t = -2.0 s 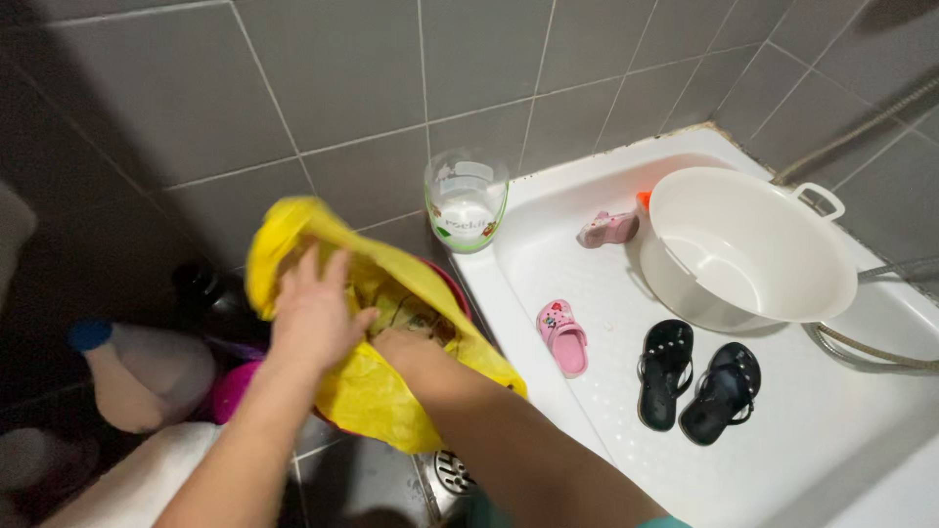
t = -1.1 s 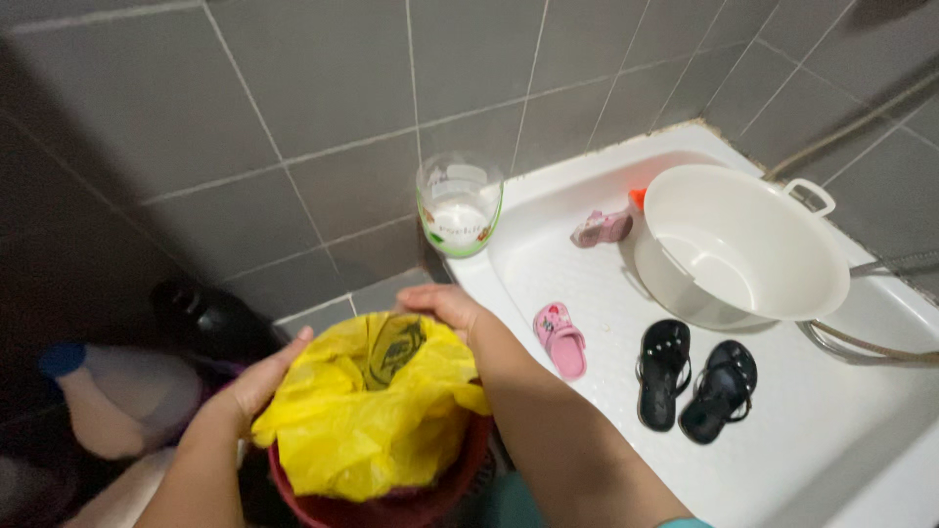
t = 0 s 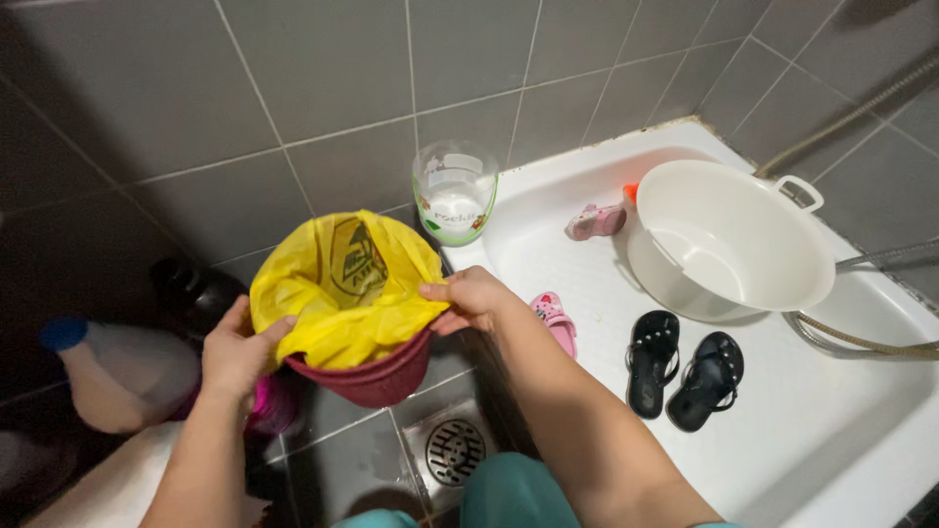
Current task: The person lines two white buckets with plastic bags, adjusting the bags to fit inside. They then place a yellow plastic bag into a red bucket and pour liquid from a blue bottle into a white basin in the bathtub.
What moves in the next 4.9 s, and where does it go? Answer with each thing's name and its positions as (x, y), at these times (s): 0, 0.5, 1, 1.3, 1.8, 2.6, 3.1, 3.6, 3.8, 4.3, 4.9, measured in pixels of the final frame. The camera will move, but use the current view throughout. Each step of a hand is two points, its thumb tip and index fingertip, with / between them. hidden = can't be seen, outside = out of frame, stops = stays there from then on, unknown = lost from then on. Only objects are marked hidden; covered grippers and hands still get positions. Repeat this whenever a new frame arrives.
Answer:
left hand: (292, 317)/(262, 294) (271, 338)/(246, 300) (357, 353)/(335, 331) (341, 371)/(328, 362) (315, 364)/(309, 361) (301, 366)/(288, 356) (254, 307)/(257, 314) (261, 319)/(271, 324) (239, 323)/(249, 320) (229, 307)/(229, 321) (297, 322)/(283, 292)
right hand: (425, 287)/(427, 297) (436, 295)/(438, 288) (418, 322)/(407, 296) (418, 324)/(423, 320) (430, 317)/(425, 307) (431, 326)/(430, 305) (449, 257)/(441, 262) (445, 257)/(434, 269) (455, 255)/(447, 259) (468, 253)/(467, 270) (403, 275)/(401, 243)

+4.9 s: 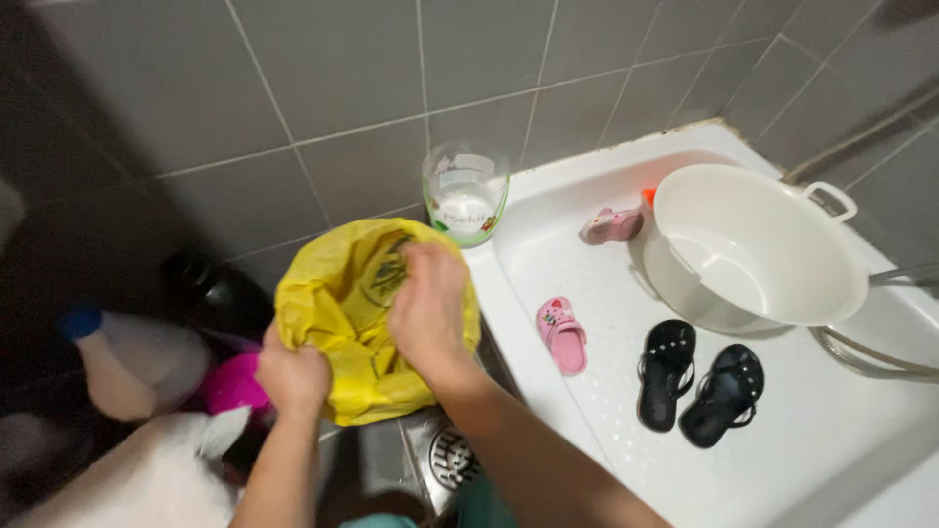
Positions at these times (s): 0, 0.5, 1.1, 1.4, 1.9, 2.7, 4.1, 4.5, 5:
yellow plastic bag: (362, 320) (407, 334) (377, 344) (367, 343) (248, 379) outside hidden hidden hidden
left hand: (301, 340)/(287, 308) (326, 358)/(311, 319) (305, 357)/(295, 324) (279, 353)/(267, 324) (84, 431)/(79, 379) unknown
right hand: (413, 293)/(412, 260) (393, 356)/(397, 330) (421, 299)/(411, 251) (422, 269)/(430, 252) (307, 245)/(300, 208) unknown

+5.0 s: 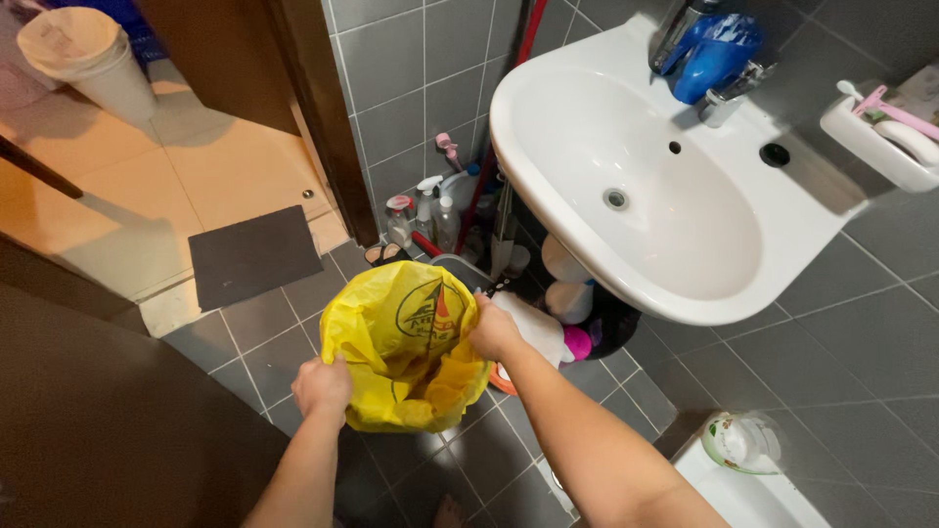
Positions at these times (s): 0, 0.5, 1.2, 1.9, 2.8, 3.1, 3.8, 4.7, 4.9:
yellow plastic bag: (406, 346) (411, 341) (395, 334) (299, 285) (309, 250) (314, 250) (290, 239) (198, 155) (198, 155)
left hand: (339, 355)/(331, 361) (347, 352)/(339, 354) (330, 343)/(321, 343) (260, 302)/(254, 317) (283, 275)/(283, 286) (287, 275)/(285, 282) (284, 266)/(252, 259) (194, 36)/(185, 35) outside/(181, 6)
right hand: (466, 329)/(478, 293) (476, 320)/(482, 285) (468, 316)/(470, 277) (360, 288)/(380, 242) (350, 275)/(370, 246) (359, 271)/(369, 241) (326, 271)/(346, 236) (221, 69)/(247, 18) (210, 36)/outside

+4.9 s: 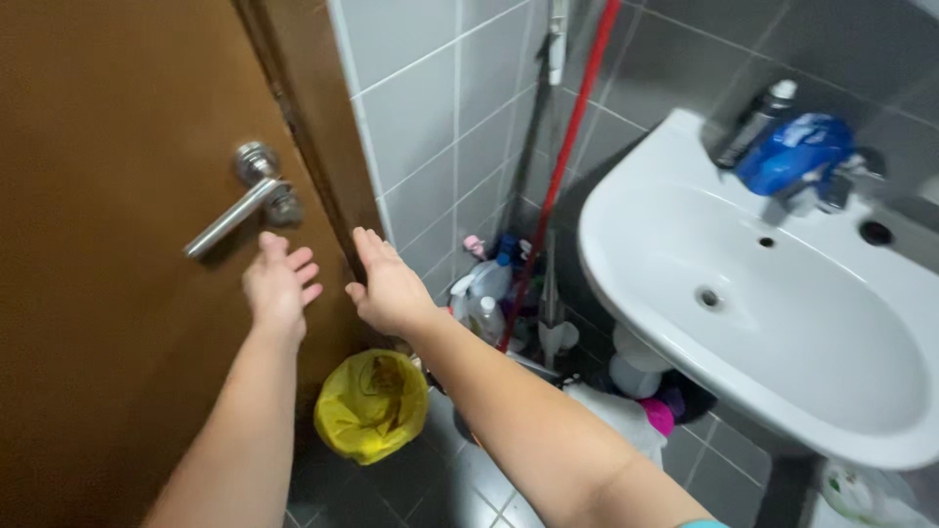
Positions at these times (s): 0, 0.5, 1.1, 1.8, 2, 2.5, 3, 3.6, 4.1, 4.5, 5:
blue plastic bottle: (794, 154) (794, 154) (794, 154) (794, 154) (794, 154) (794, 154) (794, 154) (765, 138) (766, 162) (846, 239) outside
left hand: (273, 237)/(287, 242) (300, 219)/(319, 227) (307, 247)/(297, 242) (620, 342)/(624, 286) (693, 364)/(698, 304) (733, 304)/(737, 247) (732, 202)/(730, 139) (745, 168)/(741, 137) (741, 167)/(729, 166) (812, 237)/(801, 231) outside
right hand: (352, 284)/(362, 223) (416, 299)/(424, 236) (428, 334)/(434, 262) (650, 384)/(680, 317) (728, 407)/(766, 341) (809, 383)/(862, 329) (783, 322)/(818, 270) (776, 258)/(807, 208) (788, 258)/(821, 208) (832, 303)/(889, 253) outside

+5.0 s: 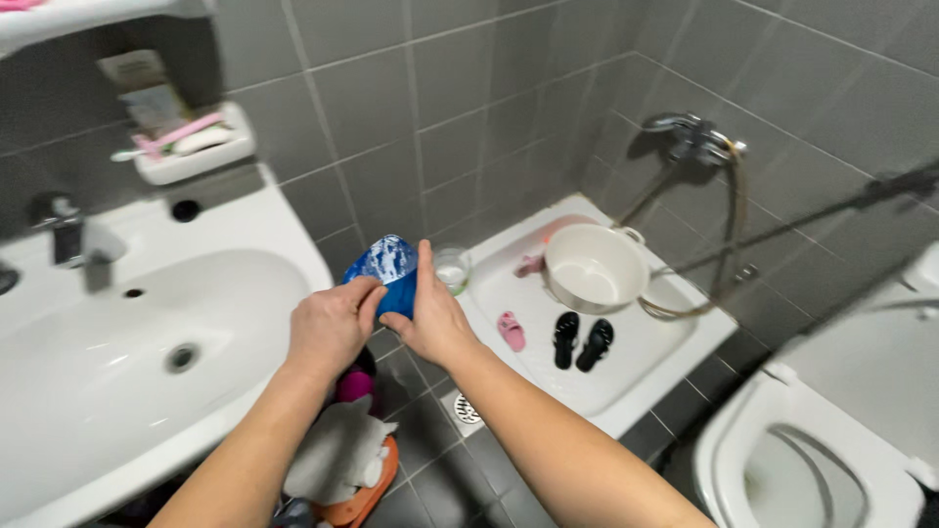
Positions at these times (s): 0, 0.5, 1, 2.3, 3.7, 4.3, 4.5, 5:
blue plastic bottle: (386, 274) (542, 273) (557, 243) (544, 298) (527, 313) (532, 312) (525, 311) (531, 293)
left hand: (383, 290)/(376, 289) (527, 294)/(521, 292) (542, 268)/(541, 269) (537, 311)/(534, 307) (520, 321)/(500, 312) (519, 319)/(514, 321) (512, 320)/(508, 324) (519, 303)/(518, 309)
right hand: (386, 323)/(432, 240) (515, 313)/(568, 262) (530, 277)/(563, 261) (533, 315)/(547, 295) (530, 324)/(540, 301) (537, 322)/(547, 297) (552, 316)/(559, 293) (578, 309)/(573, 299)

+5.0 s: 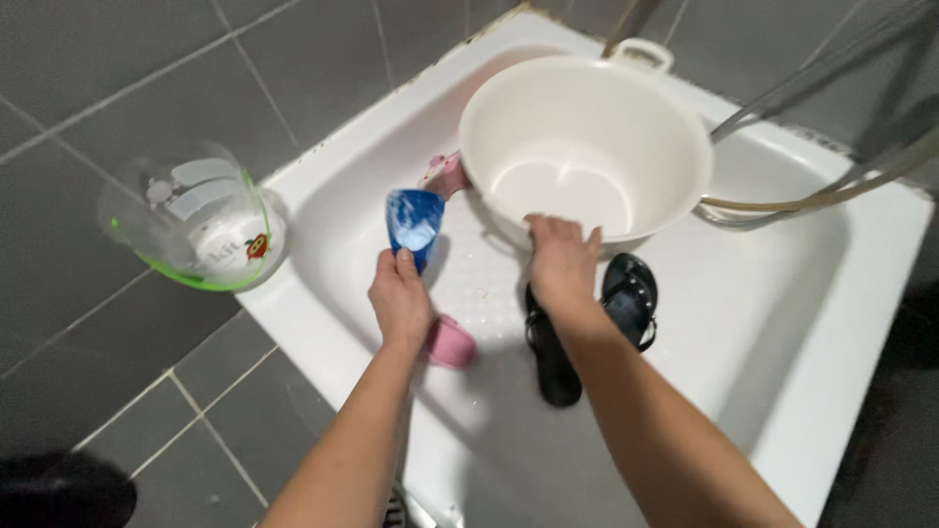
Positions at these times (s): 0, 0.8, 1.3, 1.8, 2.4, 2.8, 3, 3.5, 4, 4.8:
blue plastic bottle: (414, 226) (464, 190) (454, 191) (445, 201) (434, 204) (434, 207) (436, 206) (332, 233) (231, 314) (302, 339)
white plastic basin: (584, 154) (559, 199) (556, 201) (553, 204) (552, 203) (551, 201) (552, 203) (549, 207) (549, 200) (549, 200)
left hand: (405, 252)/(409, 265) (474, 227)/(468, 230) (463, 230)/(457, 231) (453, 239)/(452, 238) (446, 236)/(439, 237) (450, 236)/(441, 239) (446, 232)/(434, 237) (307, 246)/(309, 256) (191, 338)/(213, 350) (299, 358)/(305, 360)
right hand: (542, 240)/(529, 220) (530, 312)/(506, 291) (518, 306)/(505, 289) (519, 303)/(504, 286) (518, 303)/(503, 288) (515, 307)/(502, 289) (517, 302)/(504, 287) (518, 305)/(507, 289) (426, 317)/(416, 278) (410, 331)/(389, 288)

